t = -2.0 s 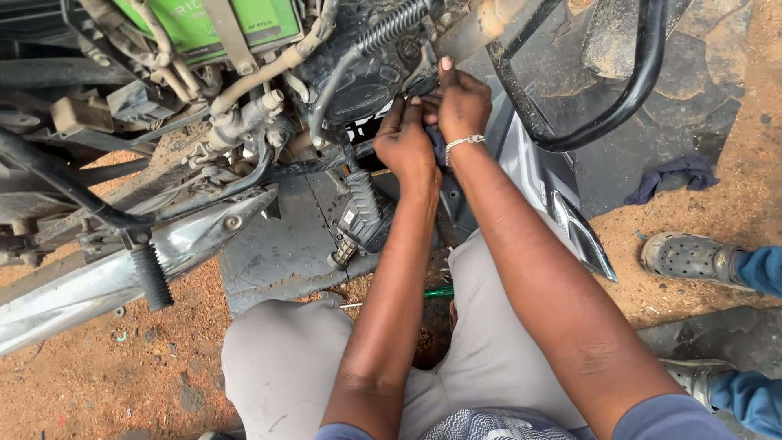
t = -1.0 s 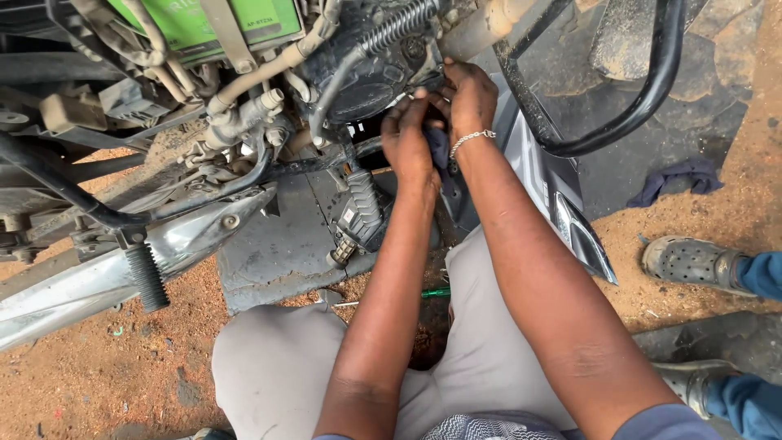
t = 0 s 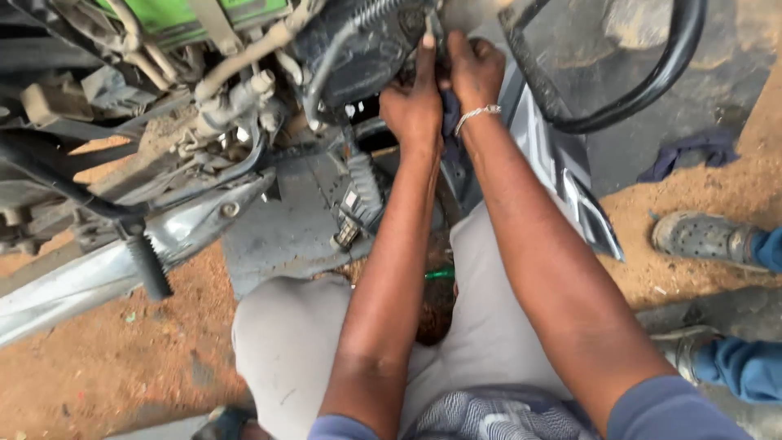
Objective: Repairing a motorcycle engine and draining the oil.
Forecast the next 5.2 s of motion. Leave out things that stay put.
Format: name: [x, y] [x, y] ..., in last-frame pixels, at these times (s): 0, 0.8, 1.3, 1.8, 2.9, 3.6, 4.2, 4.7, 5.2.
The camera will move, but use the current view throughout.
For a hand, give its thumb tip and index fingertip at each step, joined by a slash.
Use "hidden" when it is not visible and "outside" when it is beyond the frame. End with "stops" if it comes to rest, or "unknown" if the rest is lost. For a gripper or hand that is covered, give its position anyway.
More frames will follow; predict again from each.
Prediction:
dark purple rag: [450, 125] [440, 191] [407, 187] [408, 191] [419, 138] [413, 126] [421, 141] [406, 152] [425, 168]
long yellow-handled screwdriver: hidden hidden hidden hidden hidden hidden hidden [551, 255] [535, 271]
left hand: [427, 56]/[437, 86] [444, 176]/[439, 176] [379, 156]/[387, 164] [381, 166]/[378, 174] [399, 78]/[419, 89] [403, 77]/[411, 73] [397, 85]/[409, 80] [411, 112]/[417, 92] [439, 142]/[442, 121]
right hand: [453, 43]/[453, 74] [429, 50]/[424, 55] [412, 72]/[435, 75] [399, 83]/[433, 75] [423, 43]/[431, 60] [437, 39]/[437, 50] [452, 31]/[479, 6] [588, 295]/[594, 286] [546, 268]/[543, 266]

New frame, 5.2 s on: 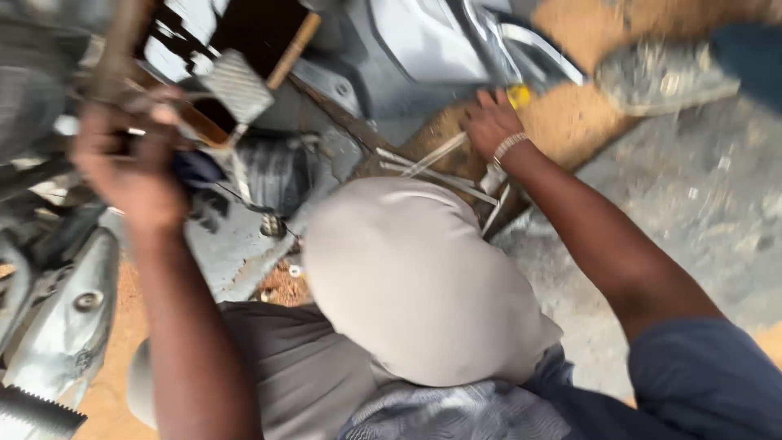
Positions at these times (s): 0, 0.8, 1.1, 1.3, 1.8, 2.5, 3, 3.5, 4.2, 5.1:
dark purple rag: [186, 165] [132, 155] [56, 244] outside outside outside [154, 282] [201, 181] [175, 81] [189, 80]
long yellow-handled screwdriver: [464, 136] [484, 112] [378, 199] [630, 56] outside outside [176, 157] outside outside outside
left hand: [171, 117]/[146, 83] [190, 153]/[140, 103] [318, 244]/[319, 222] [134, 258]/[140, 244] outside outside outside/[39, 195] [88, 79]/[108, 67] outside [17, 3]/outside
right hand: [473, 127]/[469, 125] [527, 153]/[529, 106] [506, 206]/[463, 152] [551, 161]/[484, 103] [188, 338]/[105, 312] [176, 345]/[84, 309] [311, 226]/[228, 180] outside outside outside

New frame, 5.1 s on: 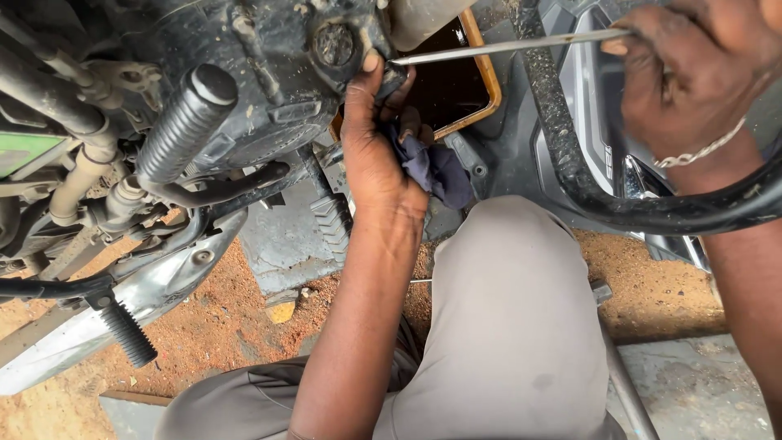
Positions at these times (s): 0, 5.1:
dark purple rag: [433, 167] [343, 198]
left hand: [364, 70]/[382, 68] [343, 151]/[331, 134]

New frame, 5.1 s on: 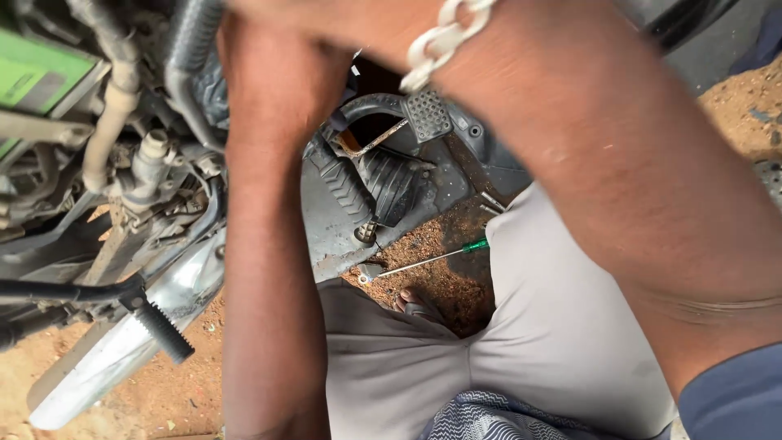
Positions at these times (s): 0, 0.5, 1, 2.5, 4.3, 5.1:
dark purple rag: [348, 83] hidden hidden hidden [334, 54] [308, 27]
long yellow-handled screwdriver: hidden hidden [507, 72] [429, 77] hidden outside
left hand: [340, 26]/[327, 14] [358, 51]/[335, 25] [355, 71]/[353, 60] [367, 86]/[385, 33] outside outside

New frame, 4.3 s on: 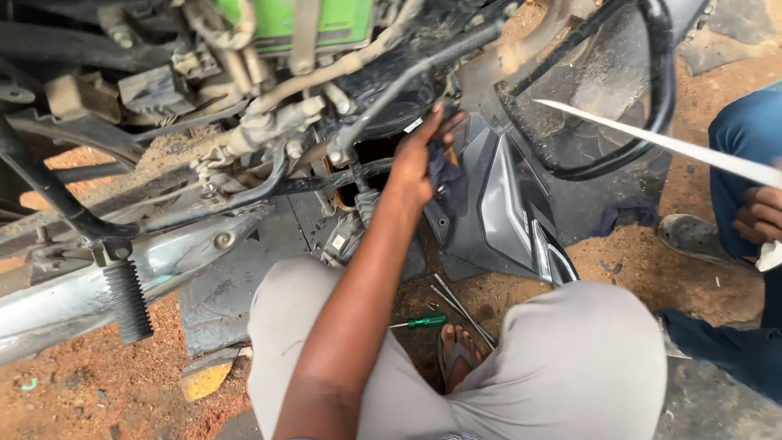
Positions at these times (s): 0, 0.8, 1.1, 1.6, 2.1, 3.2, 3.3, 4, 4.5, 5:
dark purple rag: [445, 169] [443, 148] [447, 142] [441, 149] [448, 155] [437, 115] [434, 118] [438, 167] [433, 159] [433, 156]
long yellow-handled screwdriver: hidden [564, 41] [559, 50] [541, 66] [534, 81] [509, 88] [507, 98] [488, 168] [495, 157] [487, 163]
left hand: [437, 107]/[446, 106] [429, 87]/[433, 92] [434, 90]/[433, 96] [425, 93]/[426, 101] [426, 104]/[428, 112] [531, 101]/[540, 76] [537, 115]/[546, 86] [420, 130]/[420, 121] [403, 114]/[416, 108] [399, 119]/[417, 111]

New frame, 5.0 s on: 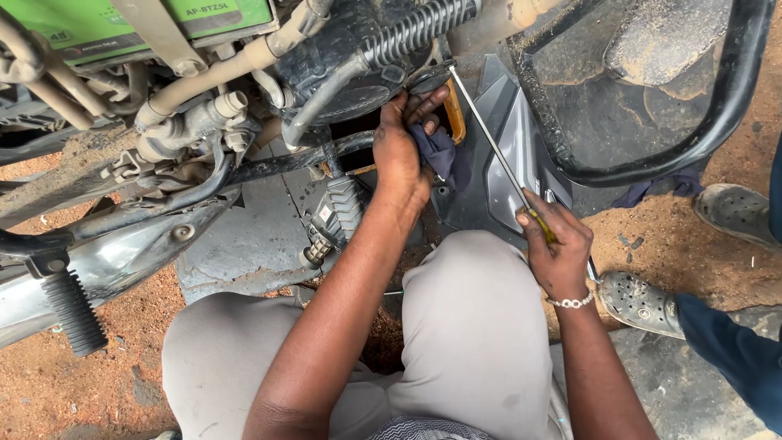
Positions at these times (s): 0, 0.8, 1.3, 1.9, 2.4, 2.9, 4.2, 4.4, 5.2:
dark purple rag: [435, 150] [440, 144] [440, 149] [432, 168] [424, 177] [422, 181] [415, 169] stops
long yellow-handled screwdriver: [505, 161] [498, 133] [508, 129] [508, 153] [465, 126] hidden [459, 110] [466, 114] [471, 105]
left hand: [394, 99]/[419, 88] [399, 91]/[430, 87] [399, 93]/[434, 87] [399, 126]/[409, 115] [425, 104]/[421, 99] [418, 109]/[413, 101] [410, 104]/[404, 100] stops
right hand: [522, 214]/[528, 187] [517, 166]/[518, 146] [536, 164]/[541, 149] [528, 177]/[536, 166] [474, 138]/[471, 135] [469, 85]/[468, 84] [497, 51]/[491, 55] [469, 46]/[480, 31] [506, 42]/[496, 34]

